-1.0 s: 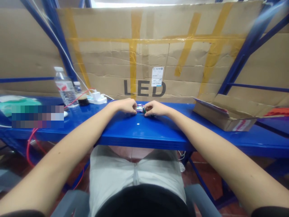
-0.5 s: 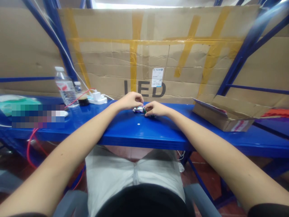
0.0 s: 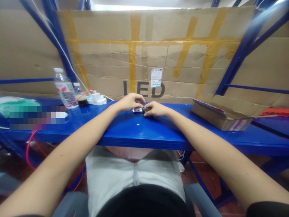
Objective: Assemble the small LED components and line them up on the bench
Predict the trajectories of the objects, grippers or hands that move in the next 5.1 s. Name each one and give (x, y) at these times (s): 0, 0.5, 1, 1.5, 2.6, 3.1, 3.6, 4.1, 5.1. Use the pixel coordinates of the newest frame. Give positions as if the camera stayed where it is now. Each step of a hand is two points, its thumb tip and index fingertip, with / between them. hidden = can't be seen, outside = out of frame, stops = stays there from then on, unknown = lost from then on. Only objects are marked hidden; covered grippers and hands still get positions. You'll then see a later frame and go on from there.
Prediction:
green mini flashlight body: (143, 110) (140, 110) (144, 100) (140, 99) (143, 101) (145, 102) (146, 104) hidden hidden
left hand: (143, 107)/(145, 105) (141, 107)/(143, 104) (145, 98)/(144, 93) (142, 95)/(143, 90) (144, 102)/(149, 98) (145, 103)/(147, 102) (145, 101)/(143, 106) (147, 103)/(141, 109) (148, 105)/(148, 107)
right hand: (145, 116)/(146, 114) (139, 116)/(140, 115) (145, 104)/(148, 98) (156, 94)/(158, 95) (144, 101)/(148, 103) (147, 102)/(149, 104) (146, 103)/(150, 107) (150, 105)/(151, 109) (148, 106)/(153, 109)

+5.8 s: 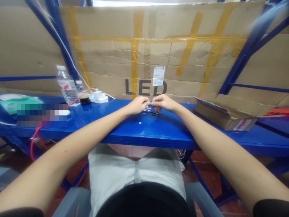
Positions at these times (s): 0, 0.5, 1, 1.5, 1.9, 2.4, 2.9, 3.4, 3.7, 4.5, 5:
green mini flashlight body: hidden hidden hidden (146, 104) (145, 99) (144, 99) (144, 100) (145, 100) stops
green flashlight end cap with keychain clasp: (155, 113) (155, 113) (155, 113) (152, 106) (150, 100) (150, 101) (150, 100) (150, 100) (150, 99) hidden hidden
left hand: (150, 102)/(148, 107) (149, 101)/(150, 104) (146, 101)/(147, 102) (151, 107)/(149, 108) (149, 101)/(148, 104) (149, 100)/(147, 101) (146, 102)/(149, 101) (146, 102)/(150, 101) (145, 101)/(147, 99) (147, 99)/(147, 98) (147, 97)/(146, 97)
right hand: (149, 105)/(155, 108) (149, 102)/(153, 105) (159, 116)/(157, 114) (150, 109)/(153, 109) (150, 100)/(153, 100) (149, 102)/(153, 100) (152, 101)/(154, 100) (152, 102)/(154, 101) (152, 98)/(154, 99) (146, 100)/(149, 105) (147, 103)/(147, 105)

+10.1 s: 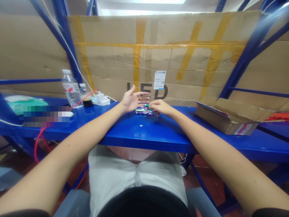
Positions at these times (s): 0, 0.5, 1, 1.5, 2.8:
green mini flashlight body: (147, 105) (148, 105) (147, 106) (144, 112) (142, 115)
left hand: (136, 85)/(149, 94) (136, 86)/(149, 94) (146, 95)/(149, 100) (141, 112)/(142, 111) (129, 114)/(127, 112)
right hand: (150, 108)/(152, 111) (150, 108)/(151, 110) (149, 108)/(151, 111) (150, 114)/(148, 112) (159, 114)/(159, 115)

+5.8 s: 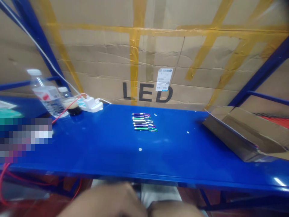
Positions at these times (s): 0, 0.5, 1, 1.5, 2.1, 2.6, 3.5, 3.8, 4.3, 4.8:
green mini flashlight body: (141, 128) (141, 128) (146, 130) (148, 122) (151, 122) (148, 124) (147, 127) (146, 127) (139, 126) (133, 135)
green flashlight end cap with keychain clasp: (152, 129) (152, 129) (152, 129) (153, 123) (153, 122) (152, 121) (152, 127) (153, 128) stops
left hand: outside (138, 110)/(139, 111) (145, 132)/(143, 130) (147, 124)/(146, 124) (151, 122)/(148, 123) (152, 120)/(148, 124) (144, 130)/(149, 132) (144, 129)/(148, 132) (137, 130)/(139, 131) (138, 129)/(137, 127)
right hand: outside (155, 112)/(155, 115) (153, 133)/(156, 130) (155, 123)/(157, 127) (159, 123)/(154, 127) (158, 121)/(157, 127) (155, 129)/(155, 134) (156, 129)/(157, 133) (159, 130)/(158, 133) (158, 131)/(157, 133)

